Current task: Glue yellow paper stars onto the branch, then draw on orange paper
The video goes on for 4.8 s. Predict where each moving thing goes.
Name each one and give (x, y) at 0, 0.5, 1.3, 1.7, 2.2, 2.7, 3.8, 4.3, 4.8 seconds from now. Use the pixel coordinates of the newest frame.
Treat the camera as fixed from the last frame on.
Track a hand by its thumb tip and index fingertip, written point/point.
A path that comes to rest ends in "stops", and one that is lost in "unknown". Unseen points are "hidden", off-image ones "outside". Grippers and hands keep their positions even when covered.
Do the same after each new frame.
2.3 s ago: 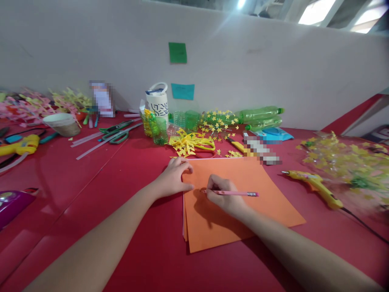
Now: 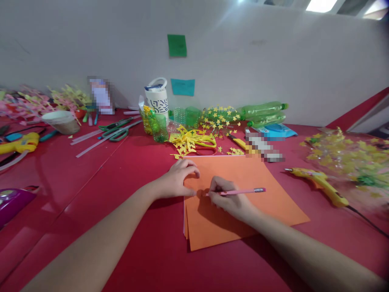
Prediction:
pink pencil: (236, 192) (236, 192) (237, 190) (236, 195) (234, 197) (238, 196) (237, 204) (240, 180) (237, 191)
right hand: (212, 195)/(214, 197) (213, 193)/(216, 195) (216, 197)/(218, 198) (211, 198)/(214, 199) (210, 198)/(214, 200) (215, 196)/(217, 197) (214, 203)/(215, 205) (215, 178)/(217, 185) (211, 198)/(214, 198)

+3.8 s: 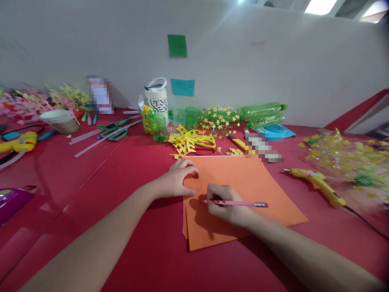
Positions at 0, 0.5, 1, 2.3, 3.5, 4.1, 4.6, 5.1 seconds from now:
pink pencil: (236, 204) (239, 180) (236, 191) (235, 193) (235, 194) (234, 200) (238, 199) (239, 199)
right hand: (213, 203)/(214, 205) (215, 178)/(217, 185) (211, 198)/(213, 198) (212, 196)/(215, 198) (212, 201)/(216, 202) (210, 203)/(212, 204) (213, 200)/(216, 201) (215, 199)/(217, 201)

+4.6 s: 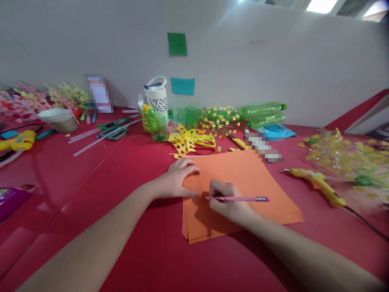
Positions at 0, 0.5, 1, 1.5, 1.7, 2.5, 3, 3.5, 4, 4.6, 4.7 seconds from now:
pink pencil: (238, 199) (239, 199) (238, 205) (239, 191) (240, 185) (235, 200) (237, 200) (239, 200) (238, 200) (234, 205) (234, 206)
right hand: (213, 200)/(216, 201) (215, 199)/(217, 201) (213, 205)/(215, 206) (211, 194)/(215, 198) (212, 187)/(215, 191) (211, 207)/(213, 207) (210, 201)/(214, 202) (214, 206)/(217, 205) (213, 206)/(216, 206) (206, 206)/(209, 207) (207, 206)/(210, 207)

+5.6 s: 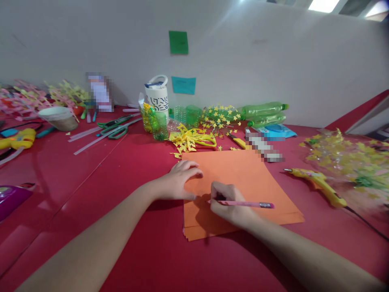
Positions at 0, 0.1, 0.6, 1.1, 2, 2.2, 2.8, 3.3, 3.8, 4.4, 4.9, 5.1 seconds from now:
pink pencil: (241, 204) (241, 205) (239, 211) (242, 188) (235, 200) (236, 199) (237, 199) (238, 198) (237, 199) (234, 204) (237, 205) (239, 204)
orange paper sheet: (236, 185) (236, 185) (236, 185) (236, 185) (228, 175) stops
right hand: (215, 203)/(217, 204) (215, 205)/(217, 205) (213, 210)/(213, 212) (212, 187)/(215, 194) (211, 209)/(213, 208) (211, 204)/(213, 205) (211, 201)/(215, 202) (216, 206)/(217, 205) (215, 206)/(217, 206) (209, 206)/(211, 207) (211, 204)/(214, 205) (211, 203)/(216, 204)

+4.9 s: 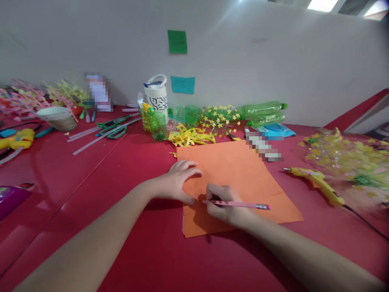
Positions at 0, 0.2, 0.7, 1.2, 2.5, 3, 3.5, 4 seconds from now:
pink pencil: (236, 204) (238, 203) (240, 203) (237, 210) (235, 245) (233, 247) (231, 245) (226, 194)
orange paper sheet: (227, 174) (227, 174) (227, 174) (227, 174) (231, 177) (231, 178) (230, 180) (231, 193)
left hand: (195, 205)/(202, 178) (195, 206)/(202, 178) (194, 205)/(202, 178) (196, 205)/(202, 178) (193, 182)/(201, 176) (182, 163)/(183, 152) (178, 156)/(181, 150) (182, 162)/(186, 160)
right hand: (211, 203)/(213, 204) (211, 202)/(215, 203) (214, 203)/(217, 203) (213, 210)/(213, 211) (209, 215)/(210, 218) (210, 219)/(212, 221) (206, 219)/(207, 219) (216, 185)/(213, 175)

